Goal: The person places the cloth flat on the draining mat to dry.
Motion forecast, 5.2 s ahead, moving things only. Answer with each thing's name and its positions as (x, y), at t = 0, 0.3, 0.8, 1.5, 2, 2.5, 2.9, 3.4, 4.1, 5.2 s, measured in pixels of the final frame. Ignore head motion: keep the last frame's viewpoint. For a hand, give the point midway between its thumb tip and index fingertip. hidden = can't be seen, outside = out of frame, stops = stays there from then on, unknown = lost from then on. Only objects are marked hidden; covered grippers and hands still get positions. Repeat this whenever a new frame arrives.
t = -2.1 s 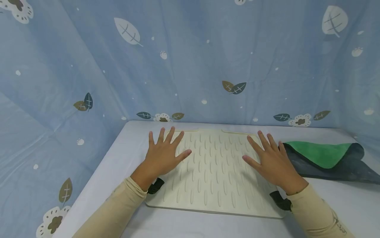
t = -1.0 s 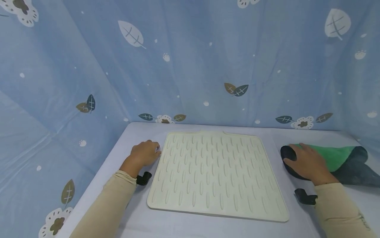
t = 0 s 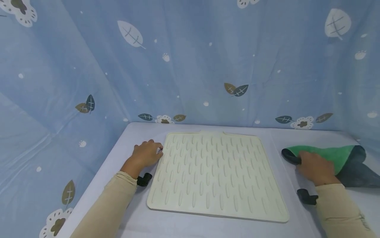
green and grey cloth: (332, 165) (332, 164) (333, 165) (331, 165) (329, 163) (323, 161) (314, 160) (299, 157) (283, 153) (261, 154)
right hand: (304, 165) (303, 165) (309, 164) (303, 169) (297, 158) (292, 151) (293, 146) (290, 144) (285, 142) (269, 138)

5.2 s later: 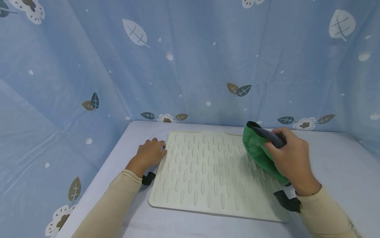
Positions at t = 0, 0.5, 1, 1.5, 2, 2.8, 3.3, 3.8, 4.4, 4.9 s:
green and grey cloth: (264, 153) (256, 151) (247, 153) (237, 152) (224, 151) (214, 157) (215, 158) (215, 161) stops
left hand: (163, 150) (163, 150) (163, 150) (163, 150) (163, 150) (163, 150) (163, 150) (164, 149) (163, 149) (171, 148)
right hand: (271, 138) (263, 135) (255, 133) (247, 129) (236, 126) (226, 134) (228, 134) (227, 142) (230, 148) (228, 170)

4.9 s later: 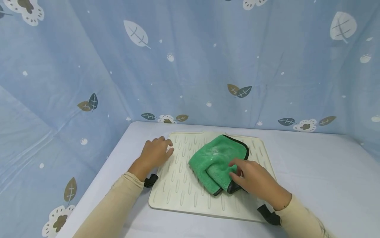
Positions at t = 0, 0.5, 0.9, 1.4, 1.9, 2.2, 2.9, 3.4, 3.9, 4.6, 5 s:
left hand: (171, 149) (185, 160) (188, 165) (189, 168) (190, 170) (191, 170) (187, 162) (183, 157) (179, 152) (186, 153) (191, 155)
right hand: (229, 172) (224, 182) (222, 184) (222, 185) (223, 183) (223, 184) (234, 169) (241, 163) (241, 164) (242, 164) (232, 170)

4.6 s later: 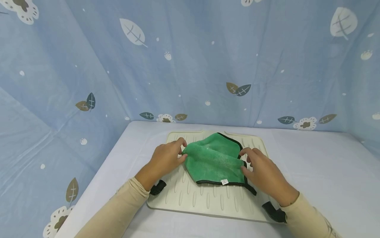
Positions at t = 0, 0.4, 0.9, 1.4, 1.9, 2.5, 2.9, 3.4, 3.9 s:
left hand: (185, 153) (189, 154) (195, 162) (197, 171) (195, 178) (195, 181) (196, 180) (198, 179) (196, 173)
right hand: (240, 164) (231, 169) (228, 180) (230, 183) (233, 185) (232, 173) (232, 170) (228, 172) (229, 171)

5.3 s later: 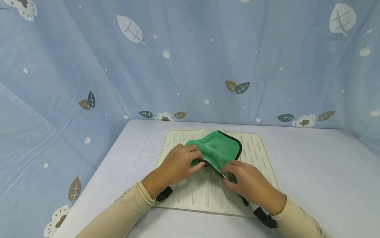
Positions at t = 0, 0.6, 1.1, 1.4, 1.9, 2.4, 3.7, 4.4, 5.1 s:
green and grey cloth: (215, 152) (215, 151) (215, 151) (216, 151) (217, 151) (216, 151) (213, 163) (213, 164) (213, 166)
left hand: (201, 164) (196, 163) (193, 160) (191, 158) (188, 156) (185, 151) (181, 180) (184, 183) (187, 184)
right hand: (223, 181) (232, 175) (234, 173) (237, 170) (243, 167) (246, 165) (234, 189) (234, 191) (236, 165)

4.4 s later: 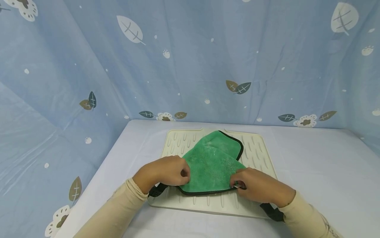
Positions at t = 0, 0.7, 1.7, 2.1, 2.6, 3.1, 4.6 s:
left hand: (185, 184) (188, 185) (185, 156) (184, 164) (185, 168) (185, 168) (188, 166)
right hand: (235, 192) (238, 165) (239, 153) (238, 151) (237, 148) (235, 145) (235, 156)

